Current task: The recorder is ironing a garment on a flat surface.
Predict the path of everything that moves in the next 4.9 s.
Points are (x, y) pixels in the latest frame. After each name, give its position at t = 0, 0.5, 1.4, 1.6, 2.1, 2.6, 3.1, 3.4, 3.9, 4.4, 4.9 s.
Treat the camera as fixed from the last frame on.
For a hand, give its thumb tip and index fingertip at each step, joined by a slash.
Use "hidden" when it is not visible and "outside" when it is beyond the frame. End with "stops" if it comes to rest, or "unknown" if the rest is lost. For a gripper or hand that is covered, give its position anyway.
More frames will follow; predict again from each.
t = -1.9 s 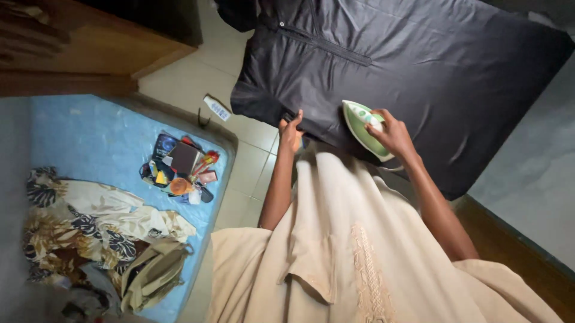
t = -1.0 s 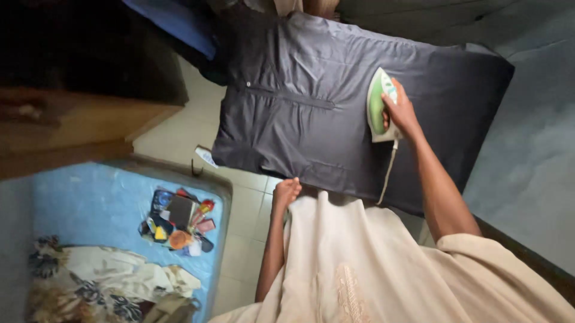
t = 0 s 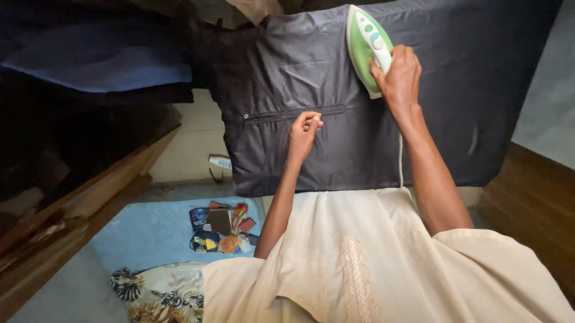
green and white iron: (370, 52) (372, 54) (373, 53) (381, 43) (503, 34) (414, 42) (333, 68) (330, 59) (299, 86) (317, 97) (378, 95)
left hand: (317, 117)/(319, 116) (314, 119)/(316, 117) (316, 123)/(317, 122) (312, 123)/(314, 122) (313, 128)/(315, 126) (324, 135)/(327, 133) (321, 139)/(323, 137) (314, 140)/(316, 138) (295, 151)/(298, 149) (289, 152)/(292, 150) (281, 160)/(283, 157)
right hand: (373, 64)/(391, 57) (376, 67)/(389, 55) (369, 42)/(376, 17) (381, 32)/(394, 8) (518, 11)/outside (414, 29)/(427, 3) (326, 63)/(338, 34) (321, 52)/(333, 21) (288, 80)/(294, 49) (307, 97)/(310, 64) (374, 90)/(387, 63)

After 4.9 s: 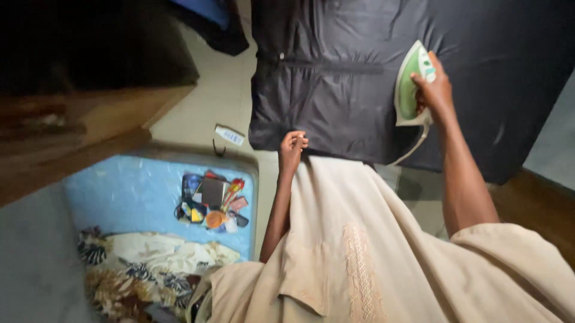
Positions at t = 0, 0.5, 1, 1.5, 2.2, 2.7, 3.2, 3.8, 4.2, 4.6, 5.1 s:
green and white iron: (414, 85) (322, 119) (291, 87) (270, 110) (293, 107) (290, 133) (335, 113) (284, 136) (320, 121) (331, 110) (348, 92)
left hand: (301, 135)/(304, 134) (273, 135)/(276, 135) (248, 142)/(250, 142) (233, 115)/(235, 116) (237, 108)/(237, 109) (246, 99)/(245, 100) (245, 97)/(244, 99) (256, 85)/(254, 85) (252, 84)/(251, 84) (254, 85)/(252, 86) (282, 83)/(281, 84)
right hand: (412, 78)/(431, 53) (313, 119)/(323, 95) (284, 85)/(286, 63) (263, 106)/(285, 86) (299, 94)/(319, 98) (294, 124)/(311, 129) (347, 103)/(359, 109) (288, 126)/(305, 124) (331, 114)/(341, 119) (345, 103)/(353, 110) (364, 87)/(369, 94)

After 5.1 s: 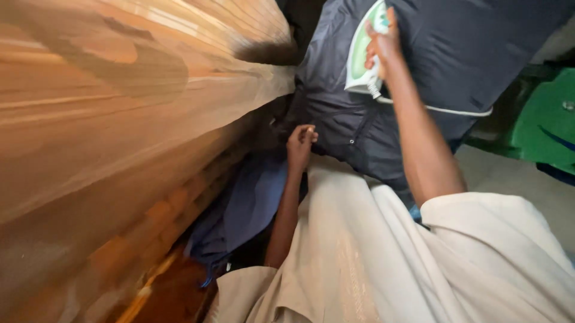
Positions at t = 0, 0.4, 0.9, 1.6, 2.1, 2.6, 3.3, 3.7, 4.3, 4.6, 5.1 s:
green and white iron: (366, 49) (348, 46) outside (432, 53) (431, 49) outside (370, 43) outside outside outside (406, 64)
left hand: (310, 129)/(313, 128) (309, 117)/(311, 117) (315, 125)/(318, 123) (322, 124)/(326, 123) (327, 115)/(330, 114) (327, 114)/(331, 113) (340, 101)/(345, 98) (346, 107)/(350, 104) (366, 106)/(370, 103) (384, 117)/(388, 114) (392, 137)/(394, 135)
right hand: (367, 27)/(388, 15) (338, 26)/(361, 3) outside (423, 47)/(444, 6) (419, 55)/(421, 12) outside (358, 58)/(343, 19) (324, 4)/outside outside outside (392, 89)/(372, 52)

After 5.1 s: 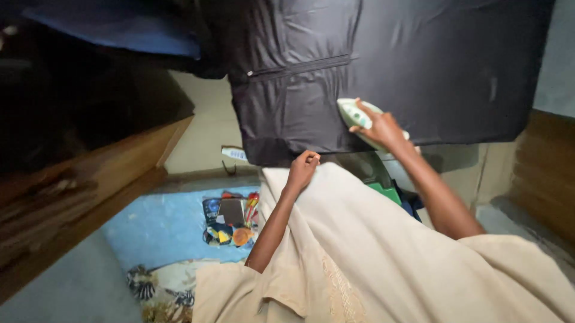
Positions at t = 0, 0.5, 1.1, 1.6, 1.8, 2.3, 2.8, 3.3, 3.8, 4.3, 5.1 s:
green and white iron: (368, 124) (311, 148) (272, 132) (237, 152) (241, 179) (266, 138) (333, 111) (322, 97) (305, 68) (300, 37) (268, 77)
left hand: (318, 157)/(317, 157) (287, 177)/(287, 177) (254, 178)/(256, 178) (232, 185)/(235, 184) (227, 185)/(228, 185) (228, 179)/(230, 176) (236, 173)/(238, 172) (286, 151)/(289, 150) (281, 141)/(283, 140) (243, 130)/(246, 129) (240, 123)/(244, 122)
right hand: (350, 130)/(358, 99) (296, 161)/(291, 132) (262, 124)/(288, 101) (227, 146)/(256, 125) (229, 173)/(252, 149) (252, 132)/(276, 109) (325, 101)/(347, 80) (315, 86)/(336, 64) (285, 52)/(306, 26) (283, 29)/outside (260, 82)/(256, 50)

